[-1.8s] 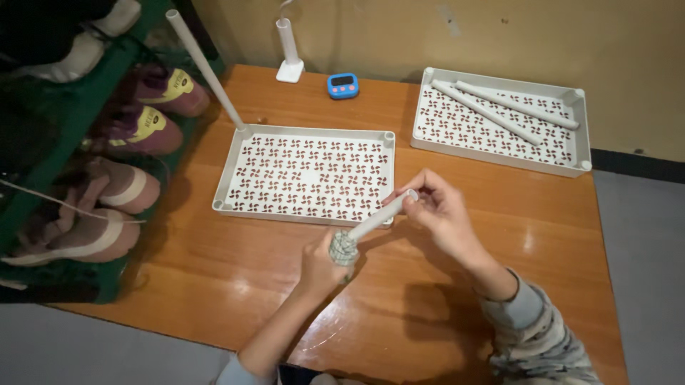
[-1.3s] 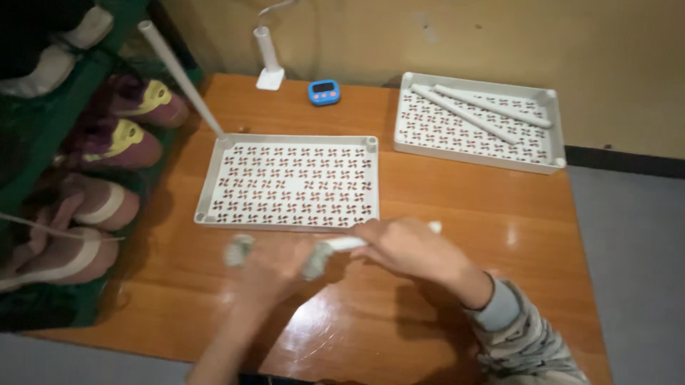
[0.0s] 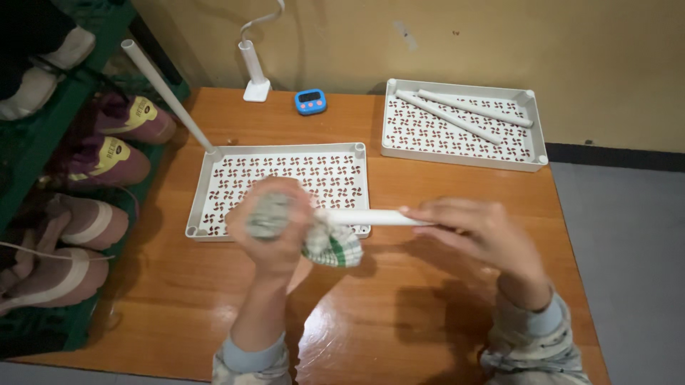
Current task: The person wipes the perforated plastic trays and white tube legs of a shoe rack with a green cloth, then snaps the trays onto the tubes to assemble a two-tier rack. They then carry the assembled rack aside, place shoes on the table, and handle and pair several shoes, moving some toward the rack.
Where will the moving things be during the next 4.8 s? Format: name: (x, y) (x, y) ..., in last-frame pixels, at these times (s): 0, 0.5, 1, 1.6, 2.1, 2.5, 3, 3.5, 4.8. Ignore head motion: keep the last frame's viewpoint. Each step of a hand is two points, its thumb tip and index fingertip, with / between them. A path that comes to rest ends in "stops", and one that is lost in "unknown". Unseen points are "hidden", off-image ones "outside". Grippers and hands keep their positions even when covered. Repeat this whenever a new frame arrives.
green checked cloth: (310, 231) (321, 196) (345, 191) (369, 234) (387, 254) (390, 275) (377, 249) stops
white plastic tube: (364, 217) (342, 200) (323, 197) (404, 217) (422, 239) (477, 221) (311, 163) (301, 125) (363, 92)
left hand: (308, 192)/(303, 185) (284, 175)/(297, 156) (300, 167)/(305, 154) (408, 206)/(399, 211) (423, 251)/(412, 238) (411, 281)/(403, 241) (343, 175)/(342, 185) (334, 116)/(333, 134) (369, 147)/(348, 120)
right hand: (422, 234)/(407, 213) (380, 236)/(374, 217) (376, 230)/(367, 205) (428, 209)/(422, 185) (486, 231)/(427, 236) (593, 172)/(533, 204) (369, 190)/(390, 141) (359, 190)/(369, 157) (360, 193)/(367, 165)

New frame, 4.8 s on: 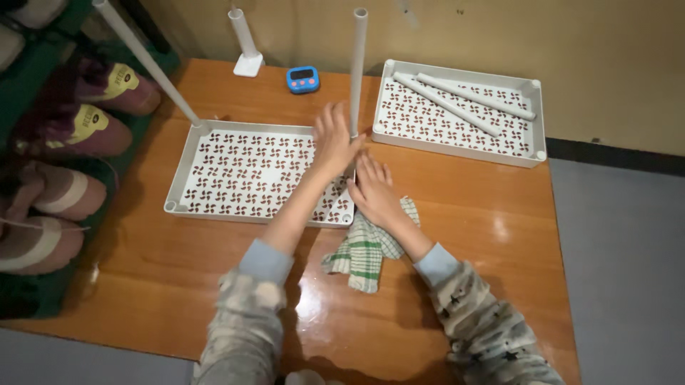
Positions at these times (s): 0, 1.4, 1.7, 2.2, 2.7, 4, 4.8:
green checked cloth: (367, 248) (396, 269) (353, 216) (395, 259) (371, 248) (371, 247) (311, 211)
white plastic tube: (446, 105) (448, 112) (464, 86) hidden (493, 182) (308, 304) (271, 235)
white perforated tray with leg: (268, 174) (268, 174) (268, 174) (244, 216) (237, 211) (242, 182) (242, 182)
left hand: (363, 134)/(341, 104) (407, 252)/(417, 242) (359, 228)/(325, 209) (408, 221)/(392, 213) (308, 281)/(299, 264) (383, 259)/(362, 242) (293, 206)/(289, 184)
right hand: (351, 183)/(360, 153) (467, 135)/(469, 127) (495, 117)/(492, 111) (432, 219)/(434, 214) (541, 185)/(535, 177) (395, 264)/(388, 254) (367, 231)/(353, 208)

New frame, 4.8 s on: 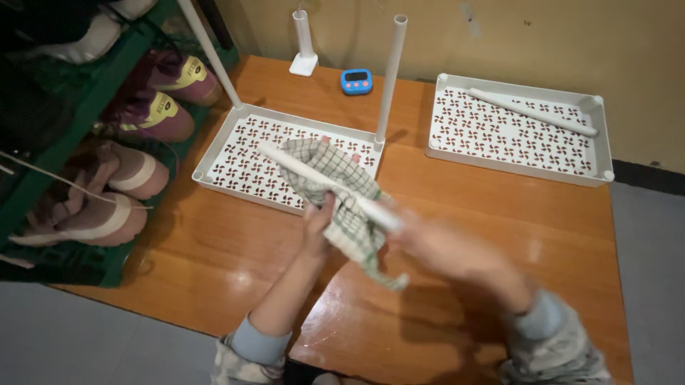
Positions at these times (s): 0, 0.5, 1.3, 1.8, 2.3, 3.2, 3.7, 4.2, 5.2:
green checked cloth: (342, 203) (398, 278) (385, 271) (385, 271) (385, 271) (385, 271) (385, 271) (385, 271) (409, 264)
white plastic tube: (332, 187) (410, 233) (371, 229) (332, 205) (133, 168) (141, 127) (135, 127) (166, 140) (166, 140)
white plastic tube: (532, 112) (532, 112) (532, 112) (532, 112) (532, 112) (532, 112) (532, 112) (532, 112) (501, 111)
left hand: (327, 197)/(324, 176) (415, 259)/(414, 239) (355, 183)/(361, 178) (355, 199)/(337, 201) (150, 159)/(172, 177) (174, 124)/(180, 140) (182, 126)/(191, 138) (216, 142)/(171, 149) (445, 264)/(444, 238)
right hand: (397, 223)/(384, 201) (429, 225)/(411, 222) (361, 257)/(359, 248) (354, 241)/(362, 193) (344, 234)/(339, 221) (344, 236)/(344, 220) (352, 222)/(347, 210) (344, 220)/(345, 191) (503, 148)/(524, 125)

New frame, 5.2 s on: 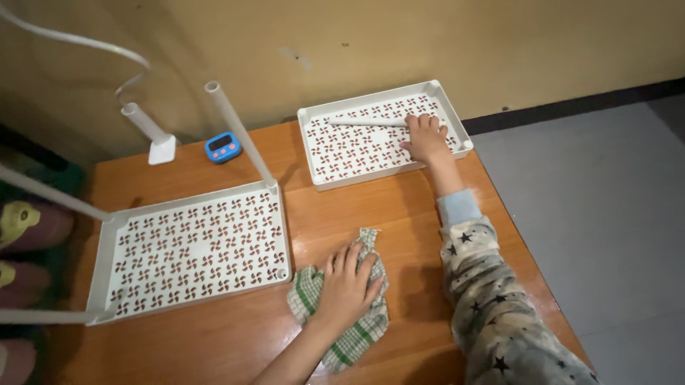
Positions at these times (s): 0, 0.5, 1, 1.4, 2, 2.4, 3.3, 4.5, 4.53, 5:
green checked cloth: (340, 303) (342, 305) (341, 300) (310, 239) (202, 333) (208, 347) (273, 274) (250, 325) (250, 330) (288, 269)
white plastic tube: (380, 122) (382, 112) (384, 124) (249, 247) (223, 312) (269, 309) (230, 268) (299, 276) (301, 277) (252, 260)
left hand: (382, 281)/(373, 256) (395, 298)/(379, 252) (384, 277)/(376, 259) (363, 260)/(338, 245) (274, 263)/(274, 266) (229, 304)/(220, 286) (253, 231)/(261, 226) (267, 284)/(263, 281) (254, 281)/(251, 280) (276, 249)/(263, 235)
right hand: (403, 147)/(411, 122) (411, 134)/(414, 112) (404, 124)/(404, 114) (351, 221)/(348, 195) (332, 273)/(315, 230) (366, 274)/(350, 249) (322, 287)/(322, 277) (359, 217)/(368, 223) (357, 217)/(366, 225) (305, 248)/(302, 245)

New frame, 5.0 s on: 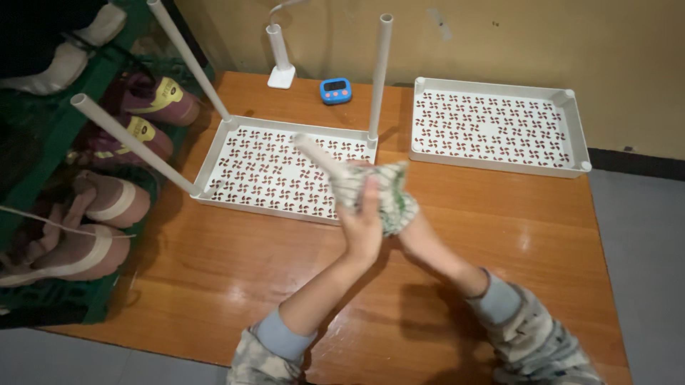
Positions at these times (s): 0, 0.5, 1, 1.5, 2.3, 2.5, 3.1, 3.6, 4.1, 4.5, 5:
green checked cloth: (375, 195) (400, 238) (398, 263) (389, 259) (389, 259) (389, 259) (389, 259) (389, 259) (412, 309) (442, 242) (480, 230)
white plastic tube: (345, 176) (441, 189) (520, 164) (287, 163) (348, 164) (354, 166) (375, 179) stops
white perforated tray: (498, 127) (498, 127) (498, 127) (498, 127) (498, 127) (498, 127) (498, 127) (490, 130) (482, 204) (514, 209) (486, 215)
left hand: (368, 174)/(356, 159) (442, 217)/(428, 209) (440, 292)/(427, 234) (327, 182)/(322, 186) (366, 196)/(368, 194) (369, 196)/(371, 193) (371, 221)/(352, 199) (355, 229)/(351, 215) (397, 333)/(403, 321) (435, 274)/(445, 257) (509, 263)/(523, 242)
right hand: (382, 188)/(376, 187) (457, 186)/(450, 161) (596, 137)/(588, 127) (379, 186)/(380, 152) (368, 202)/(356, 185) (370, 203)/(358, 189) (382, 209)/(372, 189) (466, 168)/(470, 165) (463, 273)/(449, 257) (553, 210)/(553, 195) (526, 215)/(543, 194)

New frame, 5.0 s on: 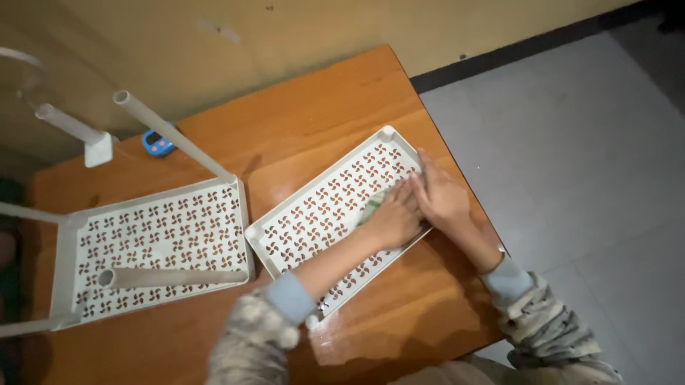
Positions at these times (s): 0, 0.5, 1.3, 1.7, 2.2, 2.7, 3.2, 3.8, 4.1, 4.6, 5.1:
green checked cloth: (380, 212) (353, 245) (377, 211) (372, 207) (351, 201) (318, 286) (369, 196) (307, 244) (365, 242) (348, 192) (309, 280)
left hand: (424, 226)/(430, 200) (365, 276)/(387, 249) (425, 225)/(426, 197) (406, 209)/(398, 179) (381, 210)/(371, 180) (317, 316)/(344, 297) (411, 194)/(408, 166) (327, 252)/(333, 219) (392, 255)/(401, 228) (373, 190)/(369, 168) (322, 275)/(311, 269)
right hand: (416, 179)/(424, 152) (417, 166)/(418, 146) (415, 169)/(414, 147) (404, 182)/(405, 154) (390, 190)/(390, 157) (390, 189)/(395, 159) (387, 205)/(376, 174) (395, 181)/(405, 149) (389, 191)/(403, 146) (415, 181)/(426, 150) (432, 168)/(428, 147)

